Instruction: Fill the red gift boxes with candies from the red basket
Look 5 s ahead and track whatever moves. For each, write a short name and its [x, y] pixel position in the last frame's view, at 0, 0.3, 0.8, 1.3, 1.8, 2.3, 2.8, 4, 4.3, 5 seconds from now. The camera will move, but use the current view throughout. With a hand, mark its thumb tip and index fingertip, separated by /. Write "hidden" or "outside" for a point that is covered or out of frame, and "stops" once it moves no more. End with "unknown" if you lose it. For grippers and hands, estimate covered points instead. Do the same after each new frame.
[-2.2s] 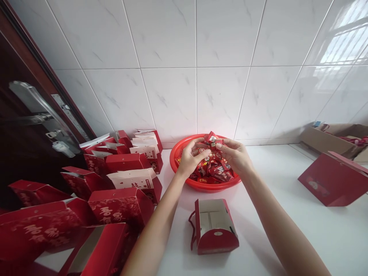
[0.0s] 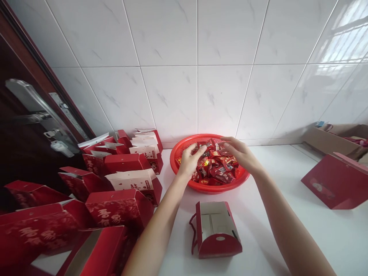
handful of red wrapped candies: [204, 147] [203, 144] [203, 144] [203, 143] [202, 143] [204, 142] [211, 148] [240, 169] [240, 185] [225, 214]
left hand: [209, 145]/[208, 146] [205, 143]/[202, 146] [205, 143]/[201, 147] [205, 143]/[202, 147] [204, 142]/[202, 146] [204, 143]/[204, 145] [213, 146]/[212, 148] [210, 228]/[215, 234] [215, 237]/[214, 216] [212, 264]/[214, 206]
right hand: [222, 146]/[217, 143] [234, 156]/[225, 155] [227, 166]/[216, 161] [222, 163]/[226, 166] [217, 162]/[219, 157] [210, 154]/[212, 143] [215, 143]/[210, 141] [237, 175]/[231, 174] [242, 190]/[236, 190] [222, 225]/[229, 221]

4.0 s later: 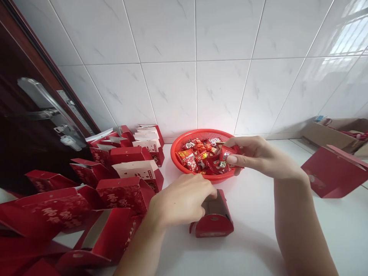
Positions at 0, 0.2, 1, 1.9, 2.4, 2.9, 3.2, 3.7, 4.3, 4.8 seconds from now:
red gift box with cord handle: [213, 215] [212, 214] [215, 213] [214, 214] [215, 214] [214, 215] [213, 213] [212, 207] [213, 208] [213, 210]
handful of red wrapped candies: [229, 156] [228, 169] [218, 197] [217, 197] [222, 196] [213, 202] [211, 201] [211, 201] hidden hidden
left hand: [205, 209]/[209, 214] [208, 216]/[209, 200] [205, 237]/[210, 193] [203, 231]/[210, 195] unknown
right hand: [226, 161]/[222, 161] [230, 173]/[226, 175] [215, 207]/[222, 205] [221, 210]/[222, 210] [229, 204]/[228, 208] [224, 194]/[219, 205] [229, 193]/[231, 203] [223, 190]/[220, 188] [214, 195]/[209, 192] [227, 231]/[226, 203]

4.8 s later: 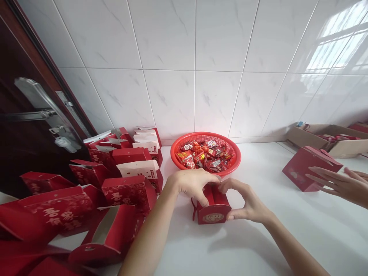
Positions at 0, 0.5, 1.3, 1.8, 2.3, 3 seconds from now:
red gift box with cord handle: [212, 205] [213, 202] [216, 203] [228, 202] [238, 196] [236, 201]
left hand: [207, 209]/[220, 194] [204, 187]/[208, 180] [212, 218]/[207, 204] [222, 221]/[223, 203] [241, 218]/[236, 199] [223, 211]/[217, 199]
right hand: [226, 219]/[224, 197] [218, 198]/[221, 194] [224, 220]/[215, 180] [233, 214]/[221, 179] [239, 185]/[233, 175] [225, 201]/[222, 192]

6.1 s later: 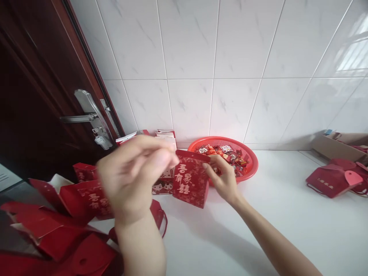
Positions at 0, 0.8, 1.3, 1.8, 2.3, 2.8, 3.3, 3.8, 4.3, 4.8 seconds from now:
red floral gift box with gold characters: [191, 179] [215, 197] [214, 199] [220, 206] stops
handful of red and gold wrapped candies: hidden hidden hidden hidden hidden [230, 174] [224, 169] [227, 163] [223, 157] [213, 162]
left hand: [151, 153]/[161, 154] [208, 191]/[209, 182] [207, 189]/[203, 194] [219, 182]/[213, 189] [214, 167]/[214, 169] [215, 185]/[216, 176] [216, 186]/[218, 178] [222, 165]/[218, 168] [218, 159]/[218, 156] [208, 158]/[210, 160]
right hand: [205, 163]/[204, 164] [234, 203]/[226, 194] [226, 188]/[234, 191] [231, 152]/[233, 157] [226, 177]/[222, 172] [235, 178]/[227, 169] [228, 173]/[233, 170] [226, 158]/[232, 160] [228, 156]/[226, 158] [234, 183]/[237, 175]

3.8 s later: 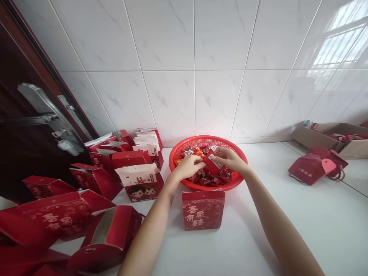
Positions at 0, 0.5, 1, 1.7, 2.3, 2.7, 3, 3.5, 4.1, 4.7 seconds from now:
handful of red and gold wrapped candies: [212, 162] [207, 156] [198, 163] [203, 155] [190, 156] [192, 152] [196, 151] [199, 152] stops
left hand: [207, 164]/[203, 168] [202, 159]/[202, 155] [191, 158]/[193, 160] [201, 155]/[202, 155] [194, 149]/[189, 153] [195, 152]/[195, 151] [199, 153]/[201, 154] [203, 153]/[201, 153] [208, 157]/[209, 155] [207, 155]/[209, 156]
right hand: [210, 157]/[217, 158] [212, 155]/[211, 156] [221, 182]/[223, 173] [208, 155]/[215, 159] [214, 170]/[210, 169] [216, 166]/[215, 171] [214, 160]/[211, 161] [205, 159]/[204, 145] [205, 155]/[206, 154] [206, 155]/[205, 155]

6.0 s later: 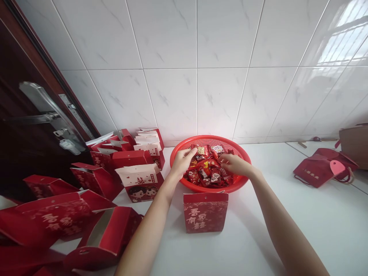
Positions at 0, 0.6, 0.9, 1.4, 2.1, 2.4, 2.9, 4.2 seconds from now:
left hand: [200, 147]/[196, 158] [201, 148]/[196, 157] [201, 148]/[194, 157] [200, 150]/[190, 160] [204, 153]/[197, 163] [205, 154]/[196, 164] [209, 155]/[204, 164] [200, 152]/[198, 143]
right hand: [222, 164]/[217, 165] [229, 175]/[220, 177] [224, 171]/[217, 166] [221, 160]/[221, 154] [211, 155]/[212, 151] [211, 154]/[212, 154] [210, 157]/[211, 154] [222, 157]/[222, 151]

